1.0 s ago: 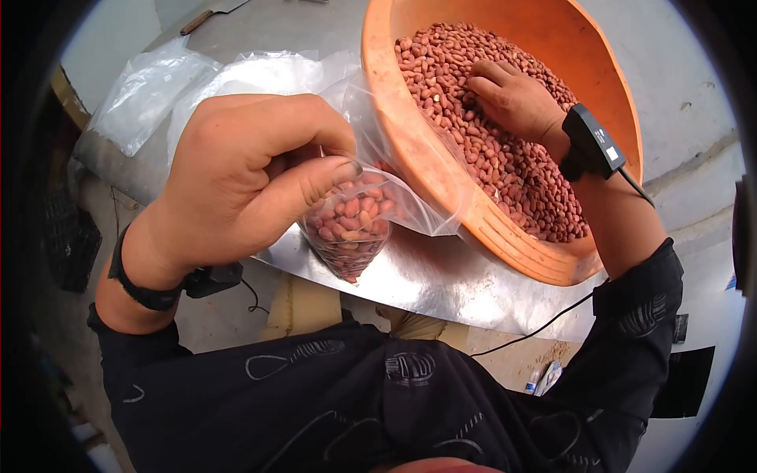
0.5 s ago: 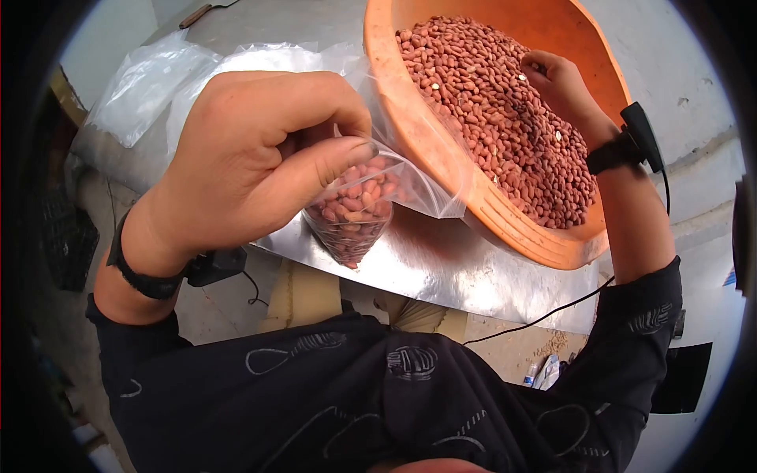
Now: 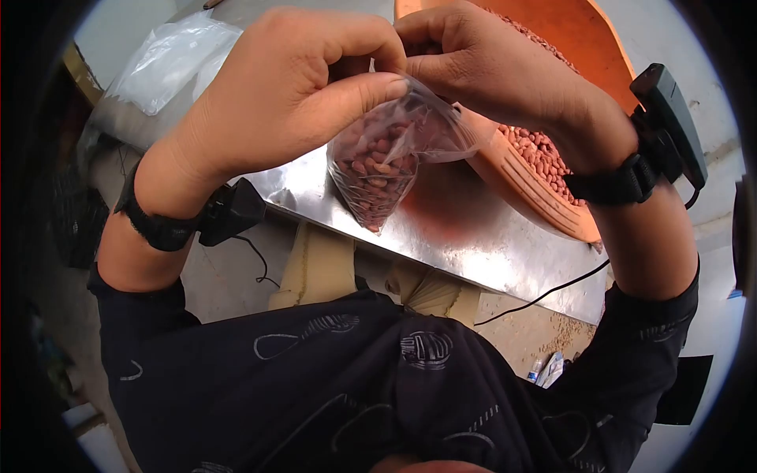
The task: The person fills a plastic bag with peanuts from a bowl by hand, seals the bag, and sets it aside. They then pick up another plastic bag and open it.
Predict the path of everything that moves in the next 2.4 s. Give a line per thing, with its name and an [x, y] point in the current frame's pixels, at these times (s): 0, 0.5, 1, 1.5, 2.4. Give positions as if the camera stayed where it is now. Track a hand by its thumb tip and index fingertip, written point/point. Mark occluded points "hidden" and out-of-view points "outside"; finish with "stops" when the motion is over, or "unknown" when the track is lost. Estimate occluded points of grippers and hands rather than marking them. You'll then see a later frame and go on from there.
left hand: [391, 87]/[381, 80] [353, 74]/[354, 40] [310, 180]/[314, 167] outside [353, 48]/[380, 56]
right hand: [392, 67]/[398, 82] [494, 30]/[473, 22] [537, 279]/[522, 235] [480, 352]/[476, 344] [472, 175]/[477, 166]

